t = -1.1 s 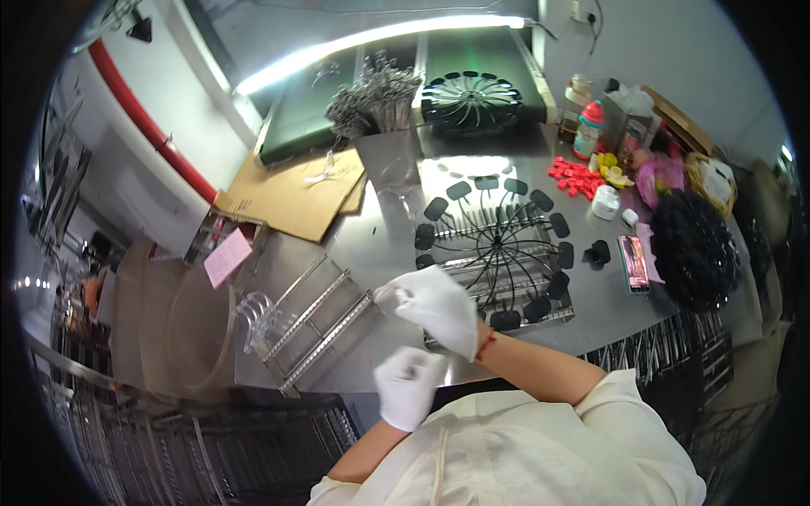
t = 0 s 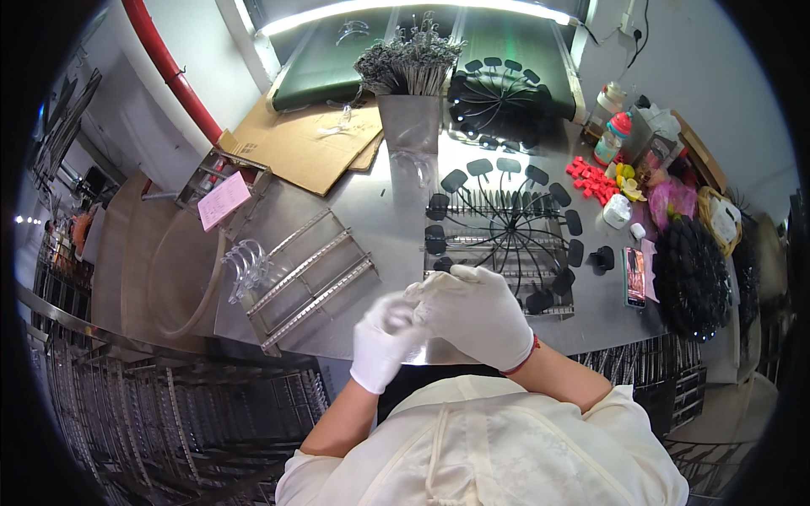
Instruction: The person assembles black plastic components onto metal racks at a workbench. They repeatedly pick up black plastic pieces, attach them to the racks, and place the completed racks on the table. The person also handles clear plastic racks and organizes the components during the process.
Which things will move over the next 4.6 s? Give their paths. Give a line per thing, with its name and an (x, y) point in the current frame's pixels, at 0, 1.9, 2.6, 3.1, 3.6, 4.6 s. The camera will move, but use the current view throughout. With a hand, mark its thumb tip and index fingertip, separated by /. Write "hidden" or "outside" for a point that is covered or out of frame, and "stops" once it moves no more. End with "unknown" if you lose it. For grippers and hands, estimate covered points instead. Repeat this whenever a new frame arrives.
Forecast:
left hand: (412, 309)/(413, 301) (494, 318)/(489, 308) (498, 316)/(491, 303) (495, 313)/(489, 303) (483, 275)/(475, 266) (474, 270)/(469, 254)
right hand: (424, 329)/(407, 312) (495, 203)/(470, 180) (498, 204)/(462, 183) (494, 198)/(453, 189) (492, 199)/(475, 170) (540, 199)/(446, 229)

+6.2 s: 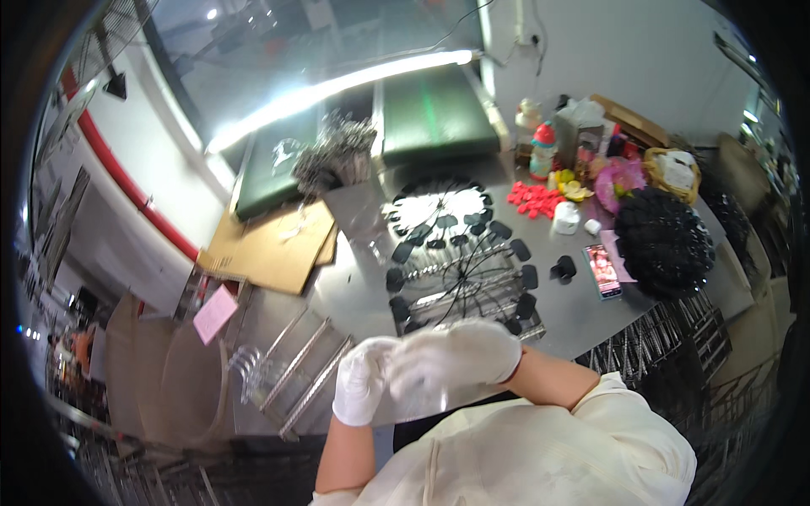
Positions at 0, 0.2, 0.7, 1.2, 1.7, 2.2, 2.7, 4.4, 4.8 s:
clear plastic sprue with curved arms: (297, 228) (297, 228) (297, 228) (297, 228) (297, 228) (297, 228) (297, 228) (239, 366) (231, 411)
left hand: (369, 354)/(399, 348) (400, 365)/(393, 353) (408, 376)/(413, 369) (395, 387)/(401, 369) (416, 376)/(412, 368) (425, 384)/(424, 379) (433, 380)/(435, 380) (269, 373)/(258, 359) (271, 403)/(261, 394)
right hand: (426, 389)/(397, 379) (411, 383)/(388, 347) (428, 373)/(374, 389) (428, 372)/(376, 388) (455, 378)/(388, 367) (456, 389)/(400, 386) (457, 381)/(422, 400) (273, 324)/(280, 334) (273, 387)/(276, 393)

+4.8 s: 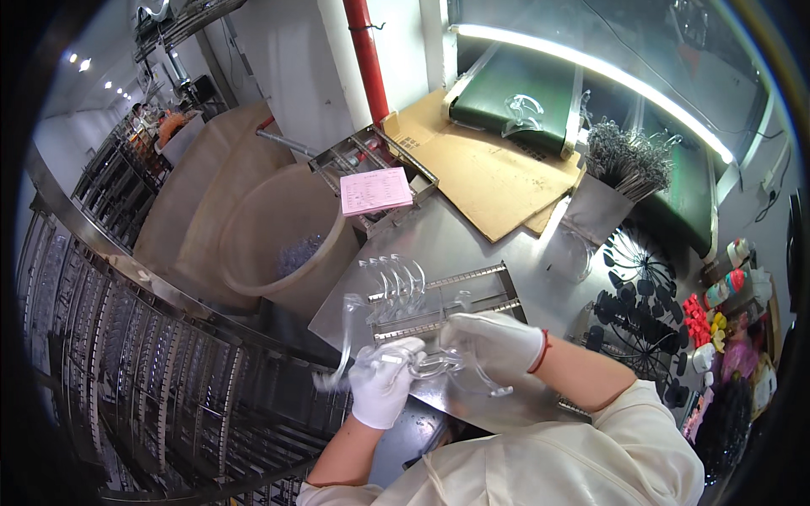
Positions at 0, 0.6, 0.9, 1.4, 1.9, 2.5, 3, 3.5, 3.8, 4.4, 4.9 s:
clear plastic sprue with curved arms: (386, 359) (320, 304) (362, 280) (279, 196) hidden hidden hidden hidden hidden hidden hidden
clear plastic sprue with curved arms: (523, 114) (523, 114) (523, 114) (523, 114) (523, 114) (540, 154) (427, 201) (389, 252) (411, 238) hidden hidden
left hand: (422, 359)/(421, 345) (341, 324)/(351, 323) (366, 325)/(378, 322) (261, 209)/(284, 210) (421, 254)/(405, 206) (434, 278)/(428, 240) (424, 257)/(428, 253) (375, 282)/(382, 283) (383, 284)/(390, 286) (274, 211)/(298, 201) (451, 263)/(447, 216)
right hand: (451, 352)/(441, 355) (433, 267)/(449, 280) (422, 261)/(434, 272) (462, 264)/(467, 278) (435, 275)/(454, 286) (537, 166)/(541, 165) (486, 249)/(469, 239) (470, 262)/(475, 280) (451, 259)/(466, 278) (472, 262)/(478, 276) (476, 247)/(486, 264)

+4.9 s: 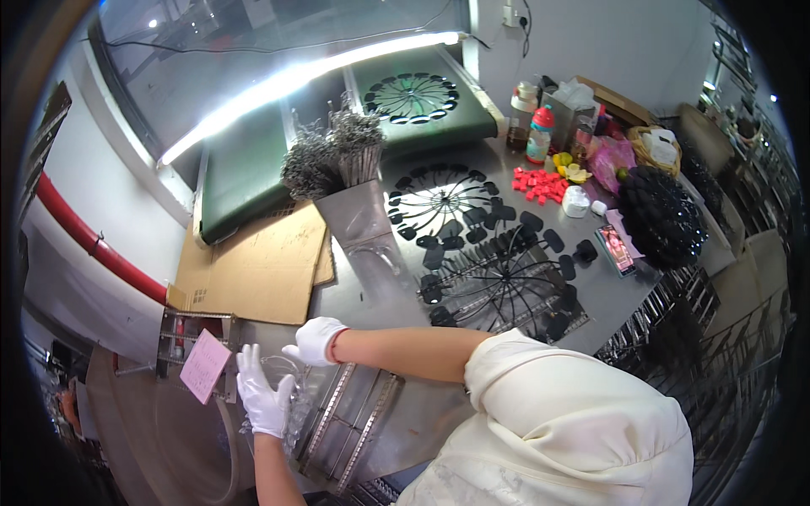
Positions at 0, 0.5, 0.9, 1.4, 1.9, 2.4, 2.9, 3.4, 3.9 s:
black plastic spoked wheel of lenses: (502, 278) (496, 278) (488, 208) (413, 114) (433, 137) (438, 207) (465, 184) (481, 276) (428, 336)
black plastic spoked wheel of lenses: (410, 97) (410, 97) (410, 97) (410, 97) (438, 133) (446, 202) hidden hidden hidden
black plastic spoked wheel of lenses: (444, 202) (444, 202) (444, 202) (444, 202) (444, 202) (444, 202) (470, 185) hidden hidden
left hand: (287, 379)/(251, 349) (311, 366)/(289, 338) (503, 382)/(490, 365) (493, 382)/(476, 379) (489, 389)/(472, 387) (484, 412)/(468, 411) (488, 386)/(472, 383) (497, 284)/(465, 245) (459, 399)/(403, 327)
right hand: (286, 353)/(312, 350) (522, 303)/(532, 304) (504, 218)/(510, 216) (425, 122)/(424, 126) (448, 142)/(452, 141) (453, 212)/(454, 214) (482, 191)/(483, 178) (534, 312)/(528, 266) (488, 372)/(477, 328)

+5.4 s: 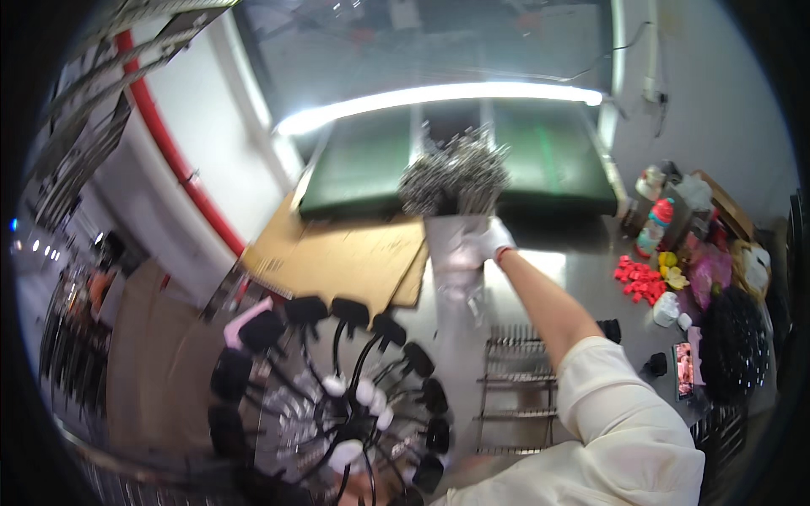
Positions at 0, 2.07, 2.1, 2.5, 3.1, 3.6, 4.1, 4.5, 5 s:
black plastic spoked wheel of lenses: (344, 411) outside (563, 505) (523, 502) (538, 447) (520, 477) (472, 410) (532, 442) (458, 353)
left hand: (348, 449)/(324, 384) outside/(567, 478) outside/(564, 479) (508, 502)/(555, 451) (537, 482)/(561, 420) (515, 491)/(549, 431) (491, 453)/(503, 390) (545, 458)/(555, 394) (481, 387)/(450, 291)
right hand: (465, 239)/(486, 219) (646, 418)/(646, 420) (634, 414)/(635, 406) (617, 468)/(610, 468) (612, 402)/(611, 386) (625, 427)/(623, 417) (621, 418)/(612, 407) (615, 377)/(614, 358) (628, 331)/(628, 321)

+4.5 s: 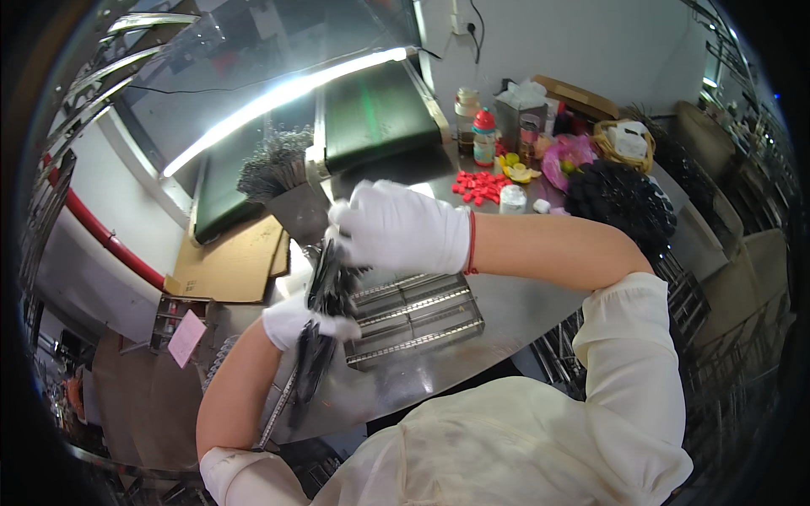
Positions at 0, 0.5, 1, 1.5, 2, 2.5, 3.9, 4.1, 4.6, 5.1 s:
black plastic spoked wheel of lenses: (323, 316) (252, 264) (284, 287) (324, 300) (332, 292) (322, 284) (400, 280) (394, 267) (403, 268) (409, 276)
left hand: (354, 335)/(355, 285) (265, 279)/(246, 232) (275, 305)/(262, 244) (305, 301)/(316, 254) (351, 301)/(336, 268) (336, 282)/(324, 246) (429, 287)/(375, 219) (415, 278)/(383, 205) (420, 286)/(402, 210) (416, 296)/(420, 232)
right hand: (363, 250)/(344, 233) (480, 233)/(481, 225) (431, 231)/(433, 197) (360, 282)/(356, 267) (356, 310)/(354, 285) (370, 319)/(361, 306) (398, 323)/(384, 323) (419, 326)/(401, 335) (424, 348)/(408, 338) (417, 362)/(403, 356)

